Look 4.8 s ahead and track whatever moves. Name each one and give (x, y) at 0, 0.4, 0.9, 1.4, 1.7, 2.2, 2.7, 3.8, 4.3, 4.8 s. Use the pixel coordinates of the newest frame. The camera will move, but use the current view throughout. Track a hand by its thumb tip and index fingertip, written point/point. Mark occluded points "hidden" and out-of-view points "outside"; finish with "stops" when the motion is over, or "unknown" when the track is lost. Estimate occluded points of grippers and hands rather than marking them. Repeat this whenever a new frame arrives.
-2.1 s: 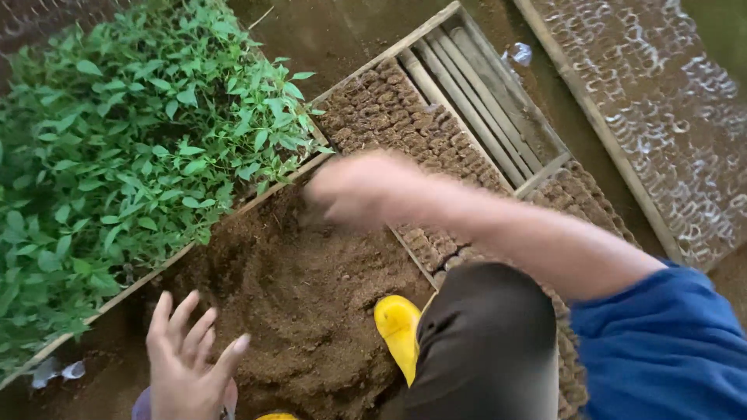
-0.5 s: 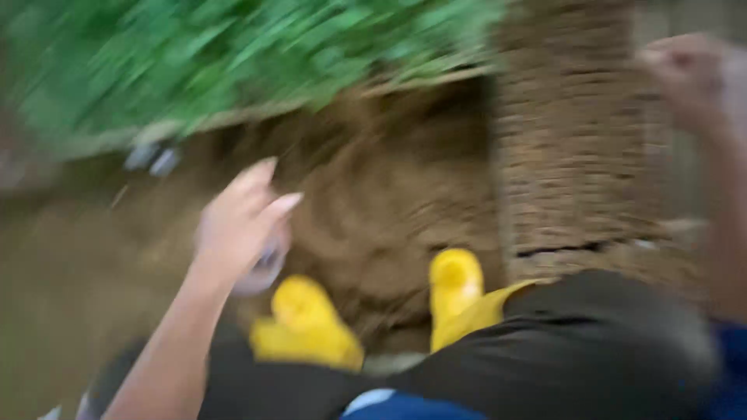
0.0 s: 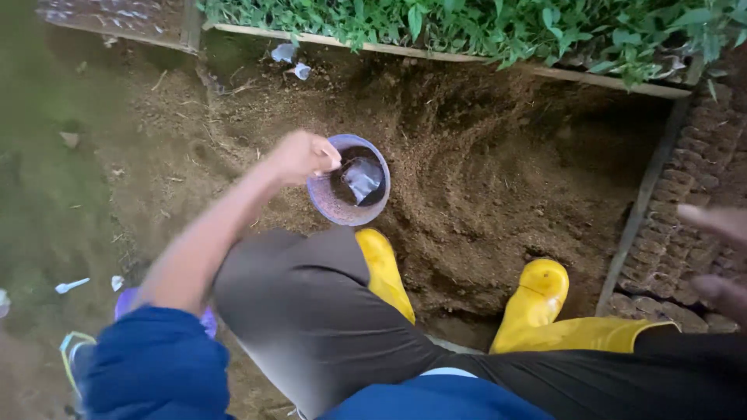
small translucent plastic seedling bag: hidden hidden (359, 173) (338, 162) (447, 174) (597, 115) (574, 161) (567, 183) (569, 187) (585, 173)
left hand: (332, 165)/(340, 162) (364, 181)/(351, 183) (349, 177)/(344, 176) (334, 158)/(335, 162) (429, 183)/(432, 178) (596, 168)/(600, 125) (578, 166)/(581, 157) (586, 196)/(541, 200) (581, 211)/(536, 200) (588, 210)/(569, 140)
right hand: (687, 275)/(683, 209) (669, 255)/(669, 201) (670, 248)/(671, 197) (660, 223)/(663, 233) (494, 185)/(507, 106) (585, 150)/(578, 145) (581, 154)/(570, 129) (599, 176)/(578, 180) (597, 184)/(575, 193) (632, 160)/(603, 180)

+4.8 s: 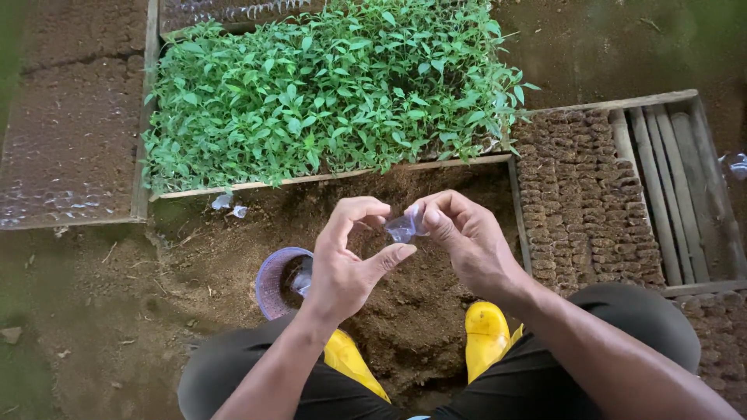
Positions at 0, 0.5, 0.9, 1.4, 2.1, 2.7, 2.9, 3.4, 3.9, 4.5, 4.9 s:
small translucent plastic seedling bag: (405, 226) (410, 227) (407, 231) (405, 221) (405, 225) (370, 194) (332, 182) (297, 178) (311, 181) (339, 214) (395, 248)
left hand: (412, 246)/(386, 211) (410, 243)/(401, 231) (407, 235)/(404, 236) (406, 234)/(405, 239) (404, 243)/(410, 219) (362, 227)/(368, 187) (331, 217)/(329, 184) (301, 211)/(295, 183) (310, 214)/(306, 186) (347, 245)/(347, 215) (397, 274)/(399, 254)
right hand: (425, 212)/(422, 227) (426, 214)/(425, 228) (415, 225)/(416, 231) (418, 223)/(419, 229) (417, 225)/(421, 231) (409, 180)/(406, 174) (403, 207)/(405, 192) (343, 246)/(346, 215) (358, 297)/(352, 277) (376, 208)/(372, 220) (433, 179)/(423, 206)

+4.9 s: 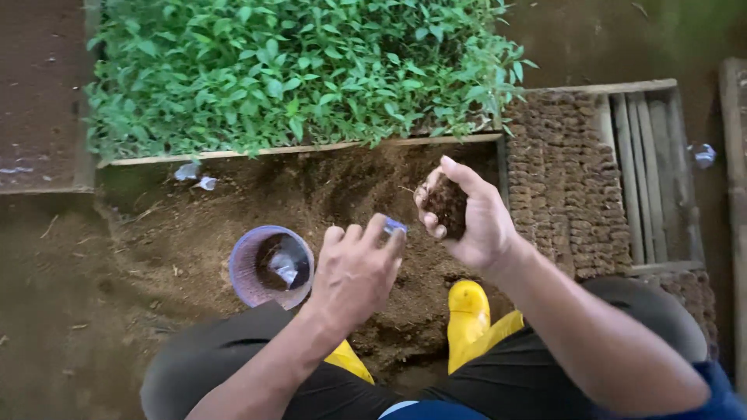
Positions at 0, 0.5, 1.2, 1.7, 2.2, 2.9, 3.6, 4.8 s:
small translucent plastic seedling bag: (394, 229) (421, 237) (416, 241) (401, 225) (403, 219) (399, 207) (391, 209) (339, 188)
left hand: (396, 257)/(399, 236) (418, 270)/(423, 243) (414, 262)/(423, 248) (409, 252)/(404, 230) (410, 253)/(406, 229) (387, 236)/(371, 190) (400, 221)/(401, 188) (351, 209)/(353, 179)
right hand: (442, 156)/(429, 185) (443, 157)/(433, 200) (435, 170)/(423, 207) (445, 220)/(406, 223) (431, 222)/(398, 194) (406, 217)/(394, 200) (419, 215)/(396, 201) (368, 290)/(365, 256)

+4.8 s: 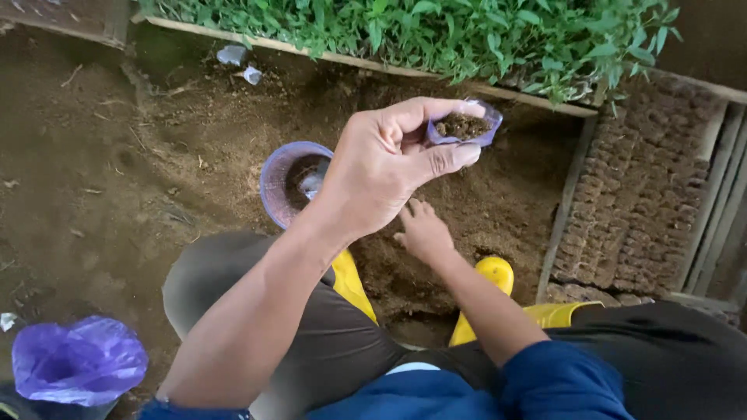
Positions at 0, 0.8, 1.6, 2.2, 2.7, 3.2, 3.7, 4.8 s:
small translucent plastic seedling bag: (465, 125) (478, 145) (514, 205) (511, 213) (512, 215) (525, 218) (506, 185) (499, 187)
left hand: (476, 156)/(485, 118) (497, 172)/(506, 123) (515, 226)/(526, 192) (519, 239)/(532, 213) (519, 235)/(527, 216) (531, 237)/(532, 219) (523, 209)/(529, 188) (519, 212)/(529, 188)
right hand: (395, 239)/(401, 204) (473, 125)/(469, 153) (675, 100)/(649, 192) (646, 111)/(588, 193) (648, 116)/(585, 198) (655, 127)/(586, 206) (548, 217)/(521, 163) (514, 221)/(511, 172)

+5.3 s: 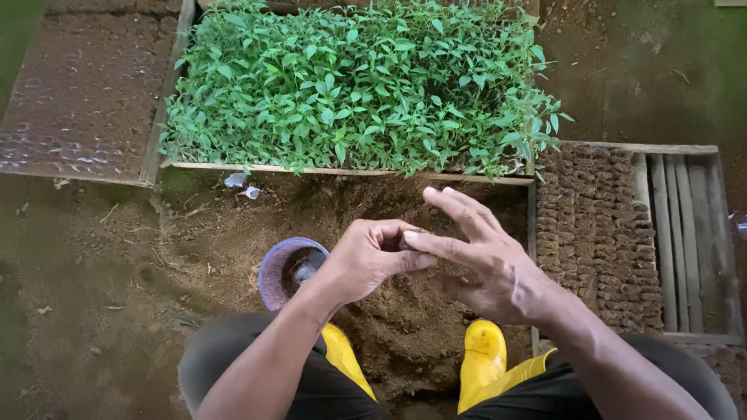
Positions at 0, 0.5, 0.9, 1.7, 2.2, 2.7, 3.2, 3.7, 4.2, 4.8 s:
small translucent plastic seedling bag: (413, 245) (411, 250) (412, 246) (407, 249) (408, 231) (412, 246) (413, 246) (417, 245) (422, 244) (396, 257)
left hand: (432, 262)/(439, 245) (428, 264)/(431, 253) (427, 258)/(430, 247) (427, 266)/(427, 255) (421, 254)/(426, 225) (427, 261)/(424, 246) (431, 267)/(433, 241) (428, 264)/(434, 234) (438, 266)/(433, 212) (408, 265)/(421, 244)
right hand: (434, 281)/(410, 237) (439, 273)/(407, 238) (493, 258)/(413, 231) (496, 277)/(408, 242) (463, 248)/(442, 200) (465, 256)/(417, 237) (439, 292)/(410, 243) (472, 268)/(463, 186) (451, 276)/(435, 219) (427, 299)/(404, 243)

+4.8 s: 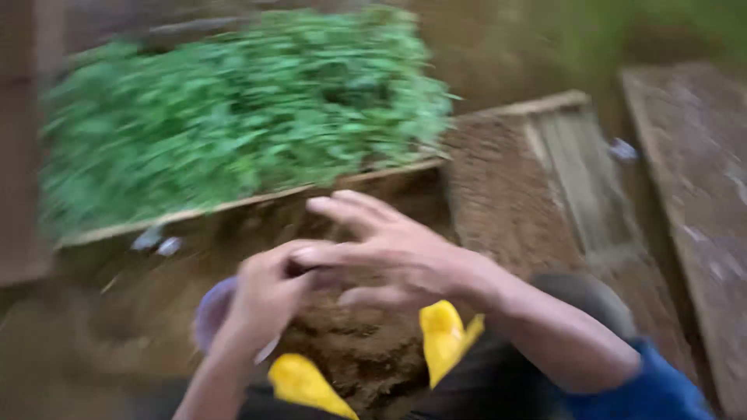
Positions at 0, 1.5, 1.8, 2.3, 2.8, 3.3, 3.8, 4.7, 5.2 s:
small translucent plastic seedling bag: (313, 271) (510, 151) (568, 151) (535, 154) (530, 154) hidden hidden hidden hidden
left hand: (326, 275)/(335, 251) (347, 260)/(316, 219) (318, 267)/(303, 231) (316, 273)/(304, 248) (326, 264)/(317, 239) (322, 261)/(318, 237) (237, 292)/(241, 296) (256, 304)/(252, 308) (241, 302)/(241, 309)
right hand: (341, 303)/(302, 257) (515, 150)/(500, 163) (572, 153)/(571, 152) (544, 158)/(541, 158) (543, 167)/(527, 152) (545, 155)/(541, 154) unknown

